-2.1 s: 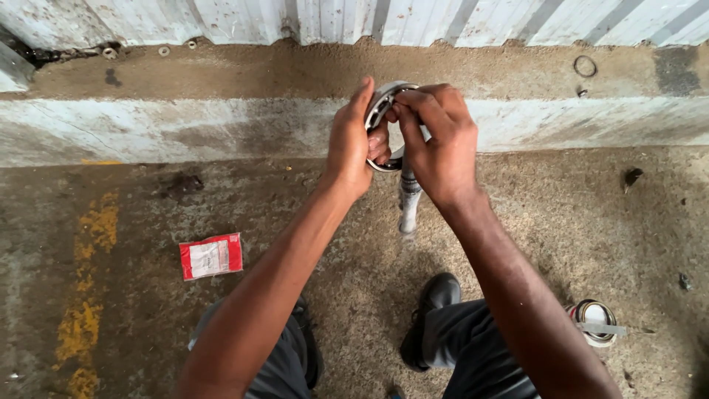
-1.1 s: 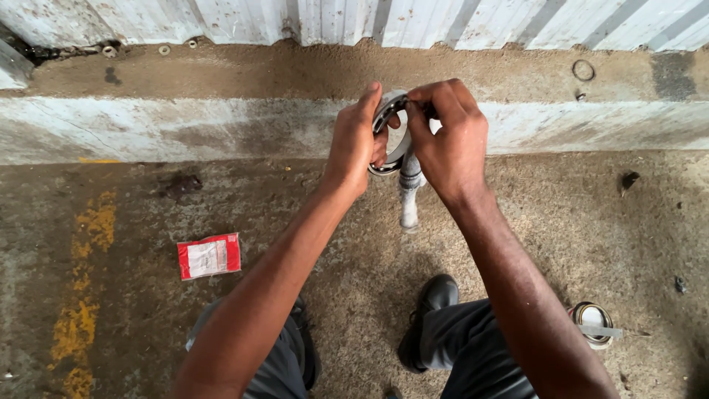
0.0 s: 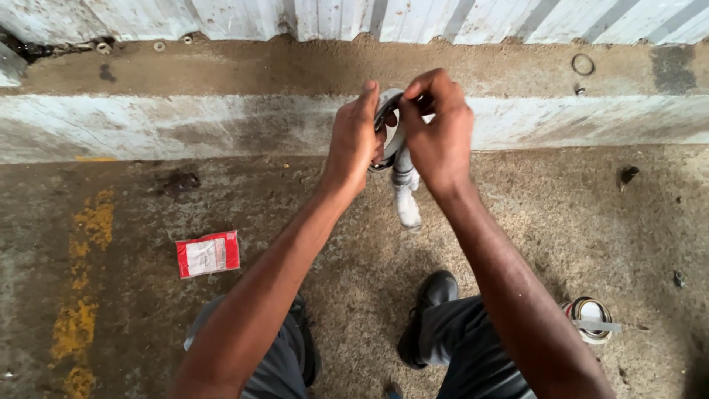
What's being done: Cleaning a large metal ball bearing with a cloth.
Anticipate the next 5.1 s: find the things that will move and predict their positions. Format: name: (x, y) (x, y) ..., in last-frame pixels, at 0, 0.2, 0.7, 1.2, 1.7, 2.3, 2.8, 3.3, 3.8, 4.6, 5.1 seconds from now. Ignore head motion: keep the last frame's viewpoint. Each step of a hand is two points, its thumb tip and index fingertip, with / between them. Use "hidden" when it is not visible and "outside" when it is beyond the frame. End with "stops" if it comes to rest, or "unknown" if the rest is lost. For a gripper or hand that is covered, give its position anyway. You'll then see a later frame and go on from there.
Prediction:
large metal ball bearing: (385, 130) (391, 129) (389, 129) (388, 124) (398, 130) (395, 110) (394, 114) (389, 115) (384, 114) (386, 126) (390, 129)
grey cloth rag: (405, 186) (427, 206) (444, 216) (426, 166) (417, 182) (443, 157) (422, 178) (411, 192) (401, 184) (398, 191) (405, 181)
left hand: (370, 84)/(381, 122) (370, 84)/(376, 123) (370, 85)/(380, 121) (357, 79)/(383, 115) (365, 68)/(391, 116) (362, 72)/(379, 101) (382, 84)/(390, 107) (377, 81)/(384, 107) (384, 85)/(380, 116) (358, 82)/(371, 120) (371, 90)/(388, 123)
right hand: (408, 99)/(411, 97) (404, 103)/(404, 103) (411, 104)/(406, 103) (439, 92)/(428, 94) (438, 95)/(419, 88) (468, 71)/(460, 61) (424, 83)/(432, 81) (411, 91)/(411, 81) (411, 91)/(413, 85) (399, 99)/(401, 94) (410, 96)/(419, 90)

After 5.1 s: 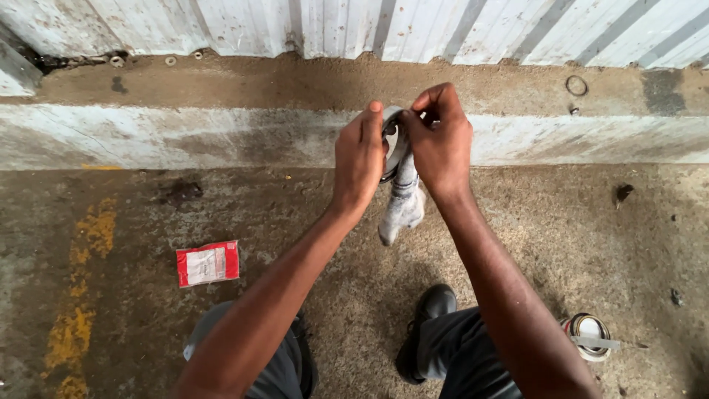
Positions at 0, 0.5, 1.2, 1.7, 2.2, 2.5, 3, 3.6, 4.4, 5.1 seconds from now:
large metal ball bearing: (390, 144) (388, 145) (383, 140) (384, 131) (386, 141) (386, 141) (379, 138) (381, 144) (380, 133) (379, 118)
grey cloth rag: (404, 194) (397, 204) (405, 184) (423, 167) (408, 210) (395, 212) (382, 199) (387, 210) (432, 167) (408, 168)
left hand: (372, 107)/(389, 139) (369, 107)/(379, 141) (355, 98)/(380, 131) (340, 87)/(379, 119) (366, 104)/(377, 137) (367, 105)/(375, 140) (356, 108)/(374, 139) (359, 108)/(377, 140) (324, 79)/(378, 119) (395, 109)/(382, 106)
right hand: (409, 113)/(418, 108) (400, 118)/(405, 117) (434, 109)/(428, 101) (436, 102)/(430, 97) (400, 118)/(404, 118) (399, 115)/(400, 118) (392, 122)/(389, 123) (395, 119)/(398, 122) (461, 103)/(473, 86) (430, 107)/(435, 98)

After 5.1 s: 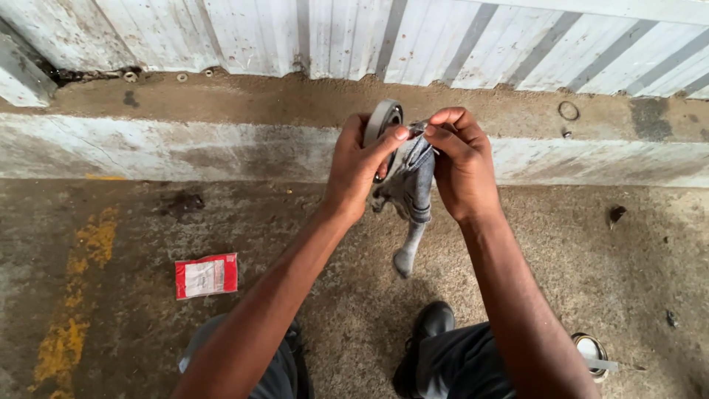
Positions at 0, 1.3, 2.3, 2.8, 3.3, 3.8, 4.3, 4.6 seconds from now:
large metal ball bearing: (383, 139) (392, 167) (386, 166) (387, 172) (388, 177) (382, 175) (386, 176) (397, 173)
grey cloth rag: (411, 186) (408, 223) (392, 227) (399, 232) (395, 221) (390, 228) (396, 223) (403, 223)
left hand: (400, 130)/(386, 128) (373, 121)/(384, 144) (369, 133)/(382, 152) (372, 135)/(384, 157) (377, 136)/(389, 157) (372, 134)/(384, 157) (372, 134)/(385, 158) (368, 124)/(395, 154)
right hand: (432, 129)/(437, 121) (403, 147)/(407, 151) (393, 154)/(393, 154) (398, 152)/(394, 152) (401, 150)/(404, 149) (392, 157)/(389, 160) (412, 144)/(409, 143) (436, 137)/(443, 123)

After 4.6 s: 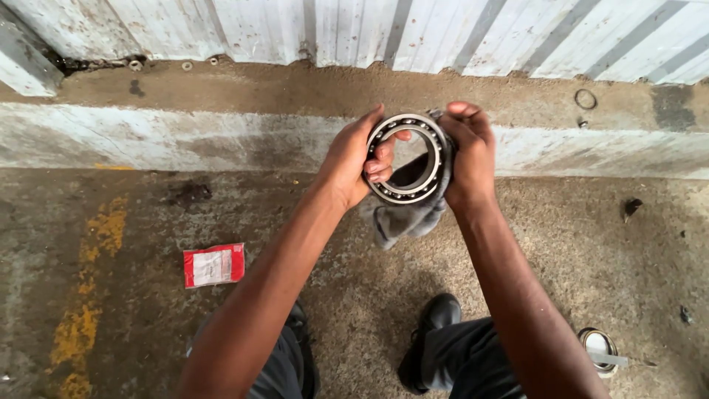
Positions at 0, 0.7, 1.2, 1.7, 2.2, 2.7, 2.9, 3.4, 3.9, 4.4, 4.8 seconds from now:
large metal ball bearing: (404, 158) (426, 143) (409, 141) (400, 147) (401, 160) (403, 158) (409, 158) (403, 162) (397, 167) (399, 165) (401, 148)
grey cloth rag: (410, 211) (411, 207) (427, 196) (412, 211) (410, 203) (414, 202) (409, 203) (419, 212) (412, 217) (411, 209) (423, 189)
left hand: (375, 107)/(403, 139) (377, 110)/(408, 146) (366, 100)/(389, 146) (369, 104)/(393, 145) (381, 114)/(396, 155) (392, 118)/(397, 161) (398, 122)/(396, 165) (386, 120)/(386, 159) (383, 120)/(388, 155) (384, 122)/(390, 159) (371, 100)/(412, 133)
right hand: (446, 122)/(453, 107) (458, 128)/(444, 126) (437, 120)/(434, 121) (418, 126)/(421, 121) (418, 136)/(416, 136) (422, 134)/(433, 128) (426, 136)/(434, 127) (423, 135)/(423, 135) (415, 133)/(422, 134) (419, 137)/(420, 138) (448, 118)/(459, 113)

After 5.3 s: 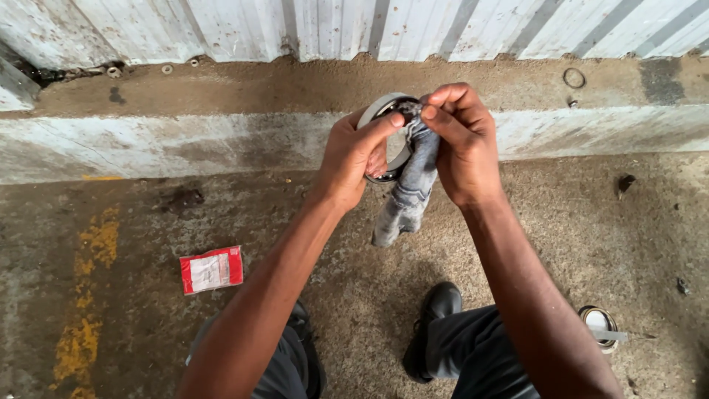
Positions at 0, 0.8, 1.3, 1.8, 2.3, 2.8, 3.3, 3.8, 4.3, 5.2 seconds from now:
large metal ball bearing: (390, 137) (360, 114) (292, 100) (278, 95) (335, 119) (381, 141) (378, 152) (378, 153) (383, 154) (381, 142)
grey cloth rag: (411, 183) (390, 156) (349, 148) (344, 137) (421, 133) (399, 136) (395, 191) (394, 175) (413, 185) (372, 212)
left hand: (397, 120)/(397, 128) (359, 107)/(356, 121) (280, 80)/(275, 111) (269, 74)/(266, 95) (289, 72)/(341, 109) (352, 96)/(374, 129) (361, 102)/(374, 136) (361, 102)/(368, 137) (361, 103)/(392, 141) (363, 114)/(380, 143)
right hand: (428, 110)/(435, 103) (403, 125)/(404, 110) (404, 175)/(409, 174) (413, 147)/(402, 150) (469, 98)/(478, 67) (413, 123)/(418, 117) (395, 142)/(376, 133) (403, 130)/(394, 122) (439, 113)/(424, 102) (392, 136)/(394, 122)

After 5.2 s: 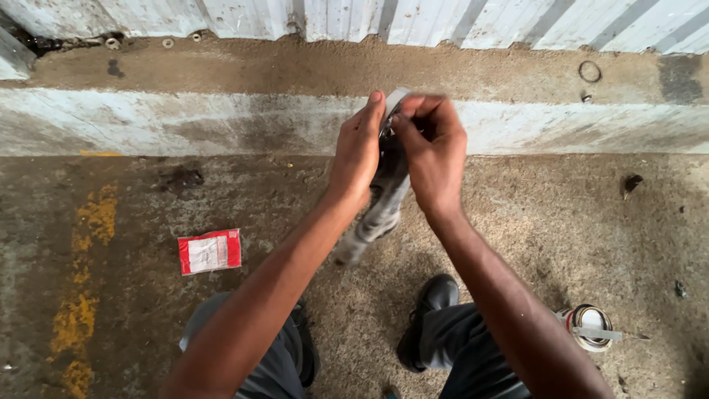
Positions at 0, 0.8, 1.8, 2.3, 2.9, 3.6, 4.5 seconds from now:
large metal ball bearing: (392, 127) (387, 104) (379, 109) (389, 103) (373, 105) (378, 96) (373, 99)
grey cloth rag: (379, 199) (381, 209) (369, 208) (376, 207) (360, 198) (368, 216) (367, 213)
left hand: (375, 96)/(392, 129) (349, 90)/(387, 98) (335, 92)/(376, 102) (355, 91)/(390, 97) (330, 85)/(362, 93) (335, 80)/(372, 98) (327, 80)/(356, 88)
right hand: (404, 121)/(409, 107) (378, 137)/(377, 131) (367, 141)/(364, 124) (387, 127)/(385, 126) (364, 147)/(361, 126) (369, 139)/(366, 122) (362, 144)/(359, 120)

